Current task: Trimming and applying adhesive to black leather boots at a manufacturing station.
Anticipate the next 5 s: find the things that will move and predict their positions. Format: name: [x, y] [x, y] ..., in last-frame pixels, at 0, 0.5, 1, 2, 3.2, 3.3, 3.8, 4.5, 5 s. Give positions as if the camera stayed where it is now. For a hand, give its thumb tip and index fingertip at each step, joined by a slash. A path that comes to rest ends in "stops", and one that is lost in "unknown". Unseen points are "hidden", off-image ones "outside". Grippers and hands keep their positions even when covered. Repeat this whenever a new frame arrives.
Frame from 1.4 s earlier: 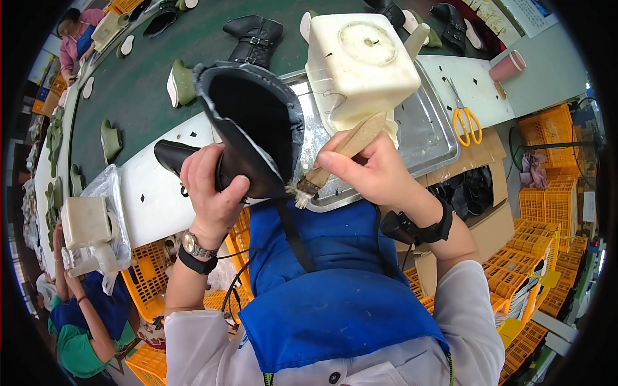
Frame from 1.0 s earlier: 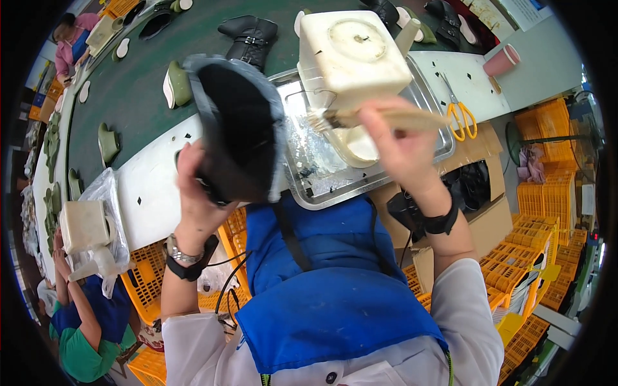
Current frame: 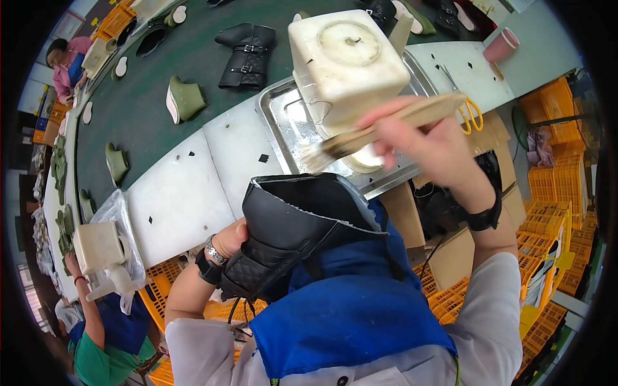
black leather boot upper: [290, 232] [285, 234] [280, 234] [269, 229] [220, 176] [231, 177] [252, 190] [144, 111] [175, 108]
wooden glue brush: [384, 128] [351, 173] [365, 165] [386, 145] [358, 180] [374, 137] [334, 82] [434, 143] [372, 128]
left hand: [237, 230]/[287, 221] [224, 229]/[290, 228] [220, 235]/[280, 224] [221, 243]/[260, 218] [221, 206]/[199, 184] [226, 215]/[210, 186] [232, 225]/[235, 201] [159, 101]/[130, 101] [165, 114]/[161, 98]
right hand: [384, 125]/[365, 130] [331, 187]/[333, 175] [345, 178]/[348, 171] [371, 140]/[356, 138] [348, 169]/[337, 164] [361, 128]/[344, 127] [310, 79]/[309, 83] [441, 140]/[439, 140] [361, 140]/[370, 143]

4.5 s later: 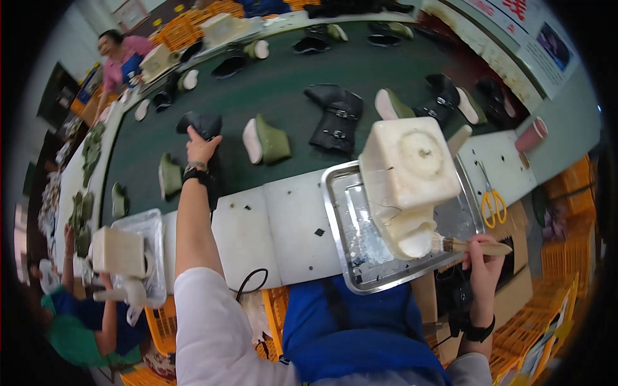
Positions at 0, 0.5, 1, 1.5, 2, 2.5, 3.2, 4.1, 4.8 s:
black leather boot upper: [203, 145] [247, 160] stops
wooden glue brush: [468, 246] [422, 225] stops
black leather boot upper: hidden hidden [484, 286] [473, 282] [470, 277] [494, 279] [392, 250] [374, 304] [394, 324]
yellow-handled scissors: [491, 198] [491, 198] [491, 198] [491, 198] [491, 198] [491, 198] [491, 198] [483, 194] [449, 333]
left hand: [218, 139]/[189, 127] [230, 159]/[227, 141] [395, 327]/[390, 335] [363, 323]/[379, 309] [371, 320]/[386, 306] [376, 319]/[393, 306] [384, 307]/[380, 279] [325, 316]/[331, 285] [353, 325]/[368, 296]
right hand: [473, 242]/[471, 241] [409, 232]/[414, 234] [464, 288]/[462, 285] [441, 296]/[453, 294] [460, 285]/[463, 292] [478, 302]/[483, 300] [386, 325]/[400, 311] [483, 208]/[491, 189] [441, 345]/[446, 320]

